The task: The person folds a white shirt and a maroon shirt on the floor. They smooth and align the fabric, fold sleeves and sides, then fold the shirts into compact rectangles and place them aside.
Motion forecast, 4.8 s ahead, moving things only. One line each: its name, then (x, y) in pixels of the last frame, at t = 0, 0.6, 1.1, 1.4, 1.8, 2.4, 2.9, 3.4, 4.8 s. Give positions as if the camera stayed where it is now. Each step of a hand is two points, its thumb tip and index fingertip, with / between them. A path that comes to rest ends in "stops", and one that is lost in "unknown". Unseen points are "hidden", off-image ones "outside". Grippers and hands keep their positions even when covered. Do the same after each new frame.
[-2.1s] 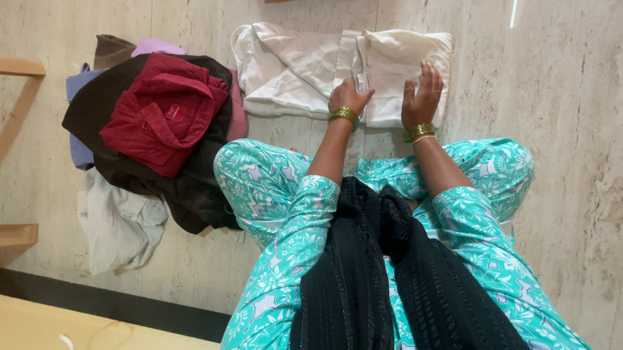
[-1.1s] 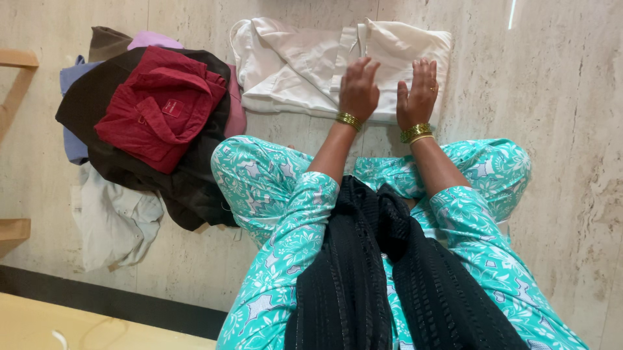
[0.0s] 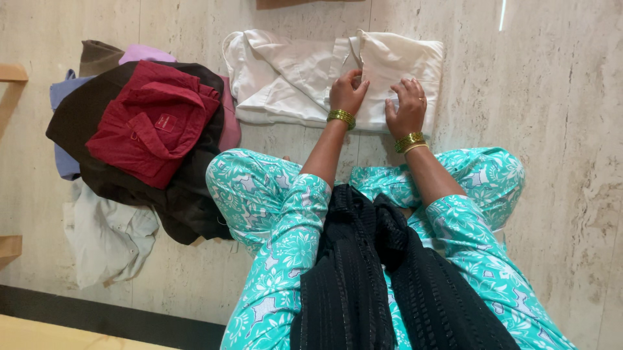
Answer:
left hand: (369, 82)/(362, 73) (363, 81)/(358, 84) (364, 90)/(361, 80) (364, 91)/(368, 86) (362, 86)/(365, 84) (366, 86)/(366, 83) (364, 81)/(361, 65) (358, 88)/(345, 67) (385, 90)/(386, 60)
right hand: (388, 102)/(393, 89) (389, 103)/(393, 92) (389, 102)/(393, 93) (389, 100)/(393, 90) (392, 98)/(396, 89) (394, 96)/(396, 89) (399, 91)/(398, 88) (384, 105)/(394, 87) (383, 94)/(401, 70)

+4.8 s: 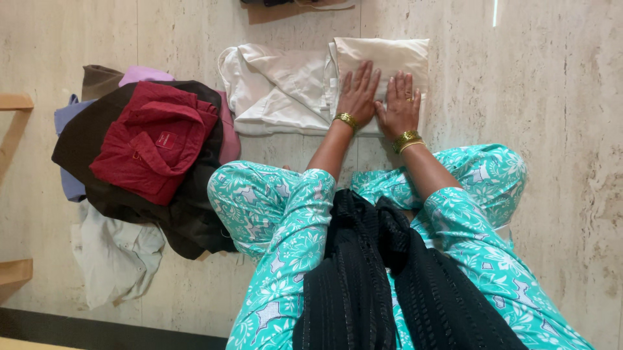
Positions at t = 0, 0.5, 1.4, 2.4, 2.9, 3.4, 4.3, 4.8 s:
white shirt: (328, 87) (325, 91) (383, 88) (385, 92) (387, 89) (364, 97) (325, 95) (363, 92)
left hand: (378, 98)/(377, 69) (355, 99)/(344, 69) (343, 109)/(330, 86) (348, 114)/(334, 88) (348, 110)/(333, 89) (315, 83)/(338, 80) (283, 102)/(270, 92) (334, 108)/(303, 99)
right hand: (377, 102)/(393, 77) (385, 102)/(412, 80) (480, 85)/(495, 77) (465, 88)/(498, 70) (489, 82)/(496, 88) (403, 86)/(406, 82) (396, 102)/(396, 100) (422, 82)/(431, 75)

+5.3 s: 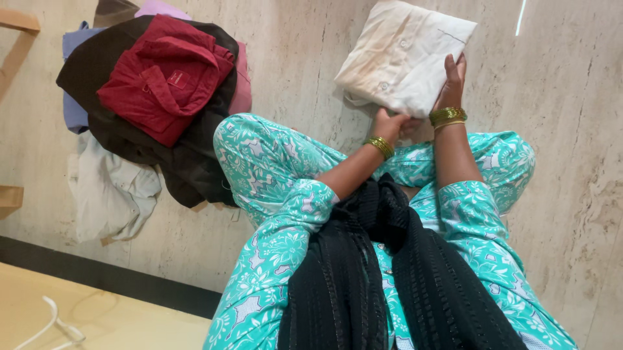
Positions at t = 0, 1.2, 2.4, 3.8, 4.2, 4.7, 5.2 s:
white shirt: (407, 58) (405, 71) (404, 70) (383, 74) (389, 73) (387, 76) (384, 64)
left hand: (407, 113)/(401, 104) (350, 79)/(346, 58) (358, 76)/(364, 60) (350, 63)/(342, 36) (377, 81)/(386, 61) (360, 61)/(360, 45) (346, 52)/(339, 35)
right hand: (444, 60)/(451, 47) (433, 99)/(440, 78) (445, 75)/(442, 66) (413, 69)/(431, 53) (417, 71)/(417, 64) (420, 72)/(421, 52) (433, 56)/(443, 45)

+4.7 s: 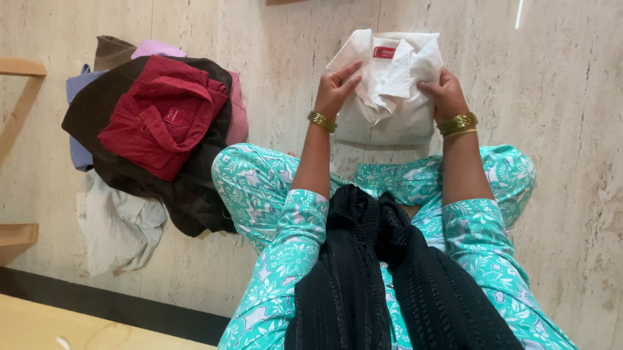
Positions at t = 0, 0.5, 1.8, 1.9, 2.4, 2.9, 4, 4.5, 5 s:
white shirt: (386, 89) (384, 76) stops
left hand: (359, 77)/(358, 61) (344, 68)/(337, 51) (378, 94)/(381, 73) (380, 94)/(381, 68) (384, 87)/(381, 71) (380, 90)/(380, 79) (378, 92)/(377, 55) (377, 90)/(381, 66) (386, 93)/(385, 71)
right hand: (420, 84)/(420, 64) (432, 65)/(442, 52) (391, 90)/(388, 62) (392, 86)/(395, 56) (392, 90)/(385, 61) (387, 92)/(383, 70) (385, 92)/(384, 74) (385, 93)/(383, 73) (396, 84)/(410, 59)

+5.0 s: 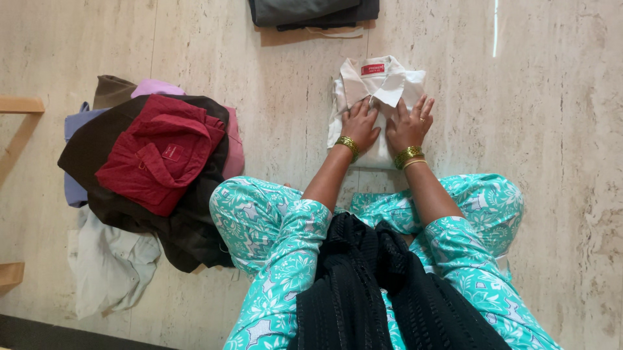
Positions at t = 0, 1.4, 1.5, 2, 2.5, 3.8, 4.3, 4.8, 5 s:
white shirt: (378, 113) (379, 107) (379, 109) (382, 125) (385, 134) (374, 133) (370, 147) (379, 140) (377, 132)
left hand: (378, 130)/(377, 110) (379, 127)/(373, 102) (380, 127)/(373, 102) (375, 128)/(370, 103) (372, 131)/(367, 106) (330, 114)/(328, 115) (345, 134)/(328, 133) (356, 127)/(347, 122) (353, 121)/(341, 104)
right hand: (388, 122)/(399, 99) (392, 120)/(405, 98) (390, 121)/(406, 98) (377, 123)/(394, 102) (367, 132)/(379, 107) (414, 112)/(420, 115) (399, 127)/(413, 133) (403, 128)/(404, 125) (407, 124)/(412, 112)

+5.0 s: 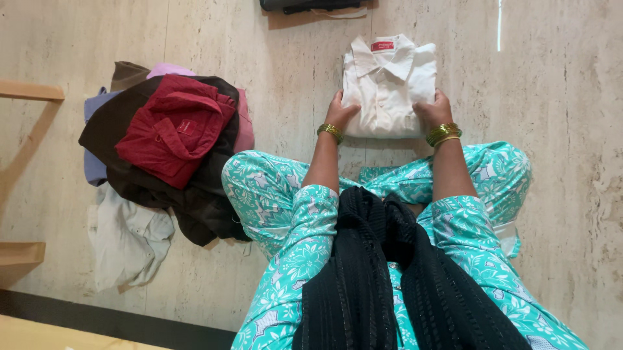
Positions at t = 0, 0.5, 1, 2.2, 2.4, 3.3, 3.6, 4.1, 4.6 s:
white shirt: (388, 89) (384, 81) (396, 23) outside outside outside stops
left hand: (360, 104)/(349, 88) (349, 93)/(339, 75) (357, 95)/(339, 72) (370, 97)/(353, 74) (369, 98)/(352, 74) (393, 157)/(416, 141) (498, 219)/(526, 177) (438, 115)/(412, 74) (472, 126)/(452, 90)
right hand: (416, 104)/(420, 93) (372, 143)/(373, 122) (370, 119)/(379, 90) (390, 5)/outside (385, 27)/outside (373, 118)/(383, 81) (374, 115)/(385, 80) (375, 118)/(383, 82) (374, 119)/(382, 85)

